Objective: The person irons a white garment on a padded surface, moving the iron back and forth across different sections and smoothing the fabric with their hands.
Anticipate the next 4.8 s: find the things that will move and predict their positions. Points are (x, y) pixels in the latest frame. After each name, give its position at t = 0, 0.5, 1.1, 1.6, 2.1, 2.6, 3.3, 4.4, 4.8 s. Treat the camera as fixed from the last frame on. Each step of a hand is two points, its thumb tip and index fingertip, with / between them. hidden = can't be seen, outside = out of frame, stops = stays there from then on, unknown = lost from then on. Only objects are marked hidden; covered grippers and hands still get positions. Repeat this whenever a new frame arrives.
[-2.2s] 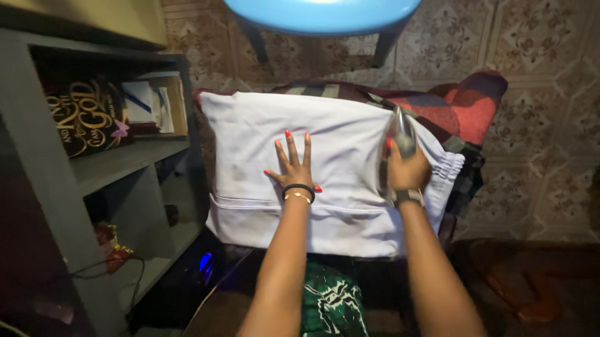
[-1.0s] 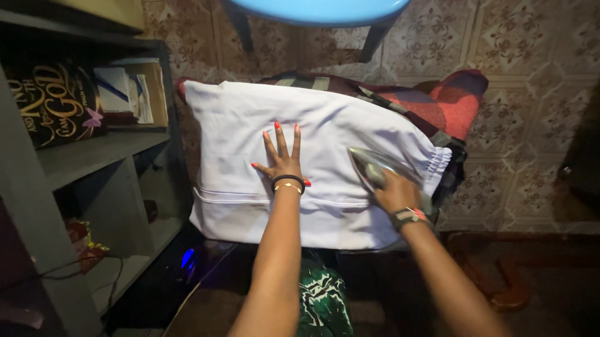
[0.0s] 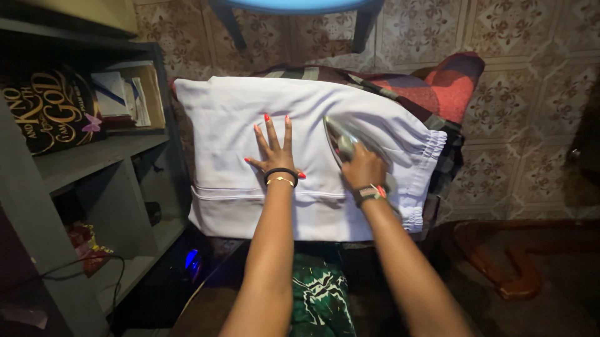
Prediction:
silver electric iron: (354, 153) (408, 181) (406, 192) (397, 186) (387, 179) (411, 183) (378, 185) (413, 191) (407, 189)
right hand: (351, 160)/(355, 147) (407, 191)/(408, 172) (398, 209)/(397, 195) (393, 205)/(390, 188) (380, 196)/(380, 180) (412, 199)/(410, 180) (373, 196)/(374, 182) (410, 211)/(411, 196) (403, 209)/(403, 192)

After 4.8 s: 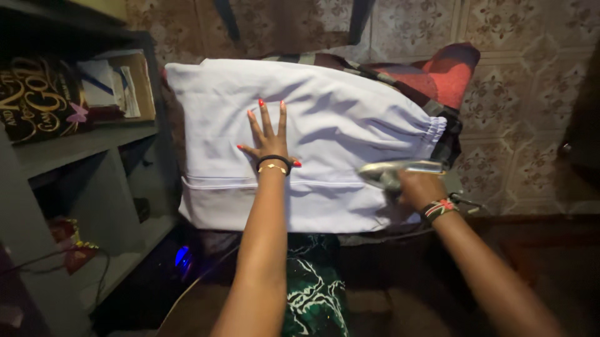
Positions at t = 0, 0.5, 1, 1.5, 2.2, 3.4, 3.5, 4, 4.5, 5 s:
silver electric iron: (405, 178) (376, 195) (250, 146) (239, 122) (231, 96) (202, 130) (198, 140) (255, 148) (216, 158) (296, 125)
white garment with elastic waistband: (300, 148) (300, 148) (300, 148) (300, 148) (308, 146) (279, 144) (277, 143) (280, 142) (277, 141) (275, 136)
left hand: (302, 166)/(283, 104) (244, 175)/(227, 145) (212, 168)/(206, 138) (216, 163)/(215, 145) (188, 124)/(190, 134) (170, 128)/(172, 123) (168, 126)/(168, 120) (190, 155)/(189, 142) (174, 147)/(176, 143) (208, 154)/(155, 129)
right hand: (401, 199)/(402, 181) (371, 210)/(385, 210) (243, 142)/(261, 138) (230, 111)/(254, 115) (221, 83)/(251, 84) (190, 145)/(194, 130) (187, 149)/(192, 140) (245, 162)/(254, 154) (209, 165)/(211, 164) (297, 133)/(302, 115)

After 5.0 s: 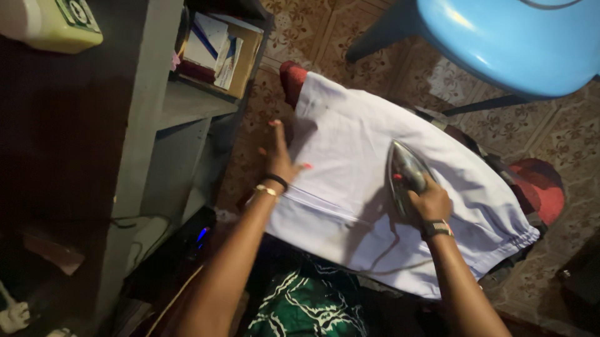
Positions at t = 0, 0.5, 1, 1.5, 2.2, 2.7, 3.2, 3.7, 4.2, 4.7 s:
silver electric iron: (410, 182) (365, 145) (354, 168) (383, 148) (361, 182) (364, 188) (376, 182) (353, 132) (437, 196) (377, 184)
left hand: (309, 167)/(275, 124) (349, 195)/(297, 145) (340, 200)/(298, 145) (339, 198)/(296, 144) (330, 189)/(294, 144) (336, 196)/(297, 142) stops
right hand: (409, 191)/(418, 175) (349, 149)/(361, 139) (352, 176)/(359, 161) (386, 151)/(398, 144) (355, 184)/(362, 183) (364, 193)/(365, 188) (376, 192)/(384, 180) (354, 137)/(369, 128) (436, 197)/(445, 189) (382, 196)/(391, 187)

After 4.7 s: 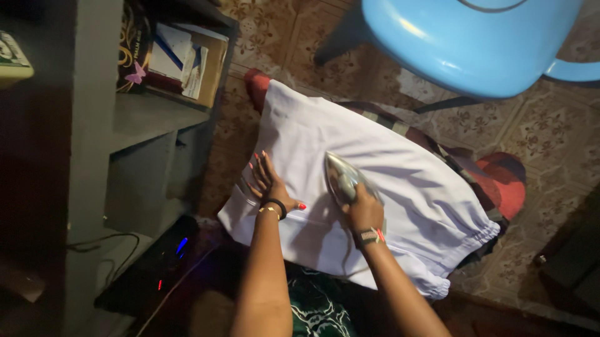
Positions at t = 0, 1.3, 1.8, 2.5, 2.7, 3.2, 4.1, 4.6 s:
silver electric iron: (351, 188) (348, 174) (351, 187) (351, 187) (351, 187) (351, 187) (351, 187) (376, 199)
white garment with elastic waistband: (352, 187) (352, 187) (352, 187) (359, 195) (361, 199) (388, 220) (439, 260) (375, 204)
left hand: (307, 206)/(260, 154) (306, 206)/(259, 152) (303, 193)/(264, 152) (464, 259)/(479, 259) (466, 231)/(498, 224) (489, 233)/(514, 226) (425, 289)/(447, 288) (255, 192)/(246, 184)
right hand: (351, 202)/(358, 193) (349, 191)/(354, 178) (419, 233)/(428, 231) (428, 286)/(452, 276) (429, 284)/(438, 278) (452, 305)/(457, 297) (447, 282)/(460, 271) (378, 222)/(396, 212)

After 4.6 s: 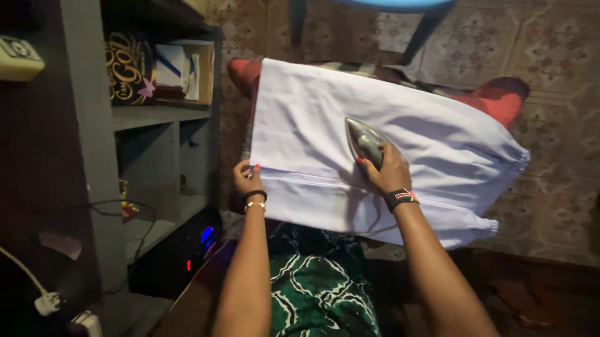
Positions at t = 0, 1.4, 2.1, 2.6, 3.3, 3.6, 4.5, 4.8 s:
silver electric iron: (373, 153) (314, 136) (303, 138) (379, 150) (312, 153) (294, 155) (338, 148) (319, 154)
left hand: (257, 168)/(247, 162) (270, 164)/(261, 160) stops
right hand: (364, 160)/(379, 147) (295, 135)/(306, 131) (280, 137)/(288, 130) (359, 155)/(359, 143) (284, 153)/(293, 149) (267, 152)/(273, 150) (320, 152)/(328, 143) (297, 156)/(305, 151)

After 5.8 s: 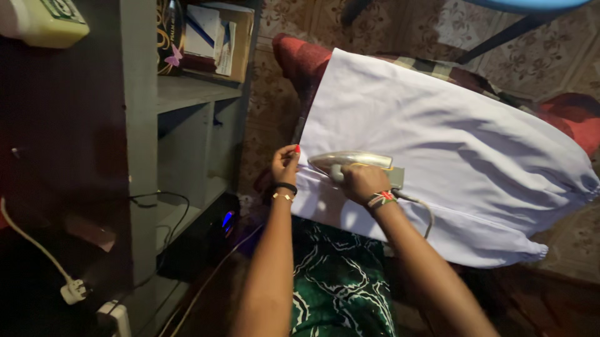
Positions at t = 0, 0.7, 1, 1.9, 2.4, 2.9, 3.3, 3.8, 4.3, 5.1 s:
silver electric iron: (354, 169) (404, 164) (425, 159) (341, 116) (371, 155) (441, 146) (345, 128) (401, 93) (423, 157) (414, 93)
left hand: (300, 153)/(297, 149) (300, 158)/(294, 148) (298, 160)/(298, 144) (295, 154)/(303, 137) (300, 151)/(302, 143) (302, 148)/(300, 143) (301, 149)/(299, 144) (298, 150)/(300, 143) (315, 148)/(304, 143) (315, 155)/(305, 138)
right hand: (343, 179)/(348, 178) (393, 175)/(407, 167) (420, 166)/(435, 159) (330, 123)/(337, 117) (365, 170)/(371, 154) (436, 141)/(441, 134) (331, 141)/(342, 128) (398, 96)/(409, 88) (416, 178)/(422, 153) (406, 106)/(419, 91)

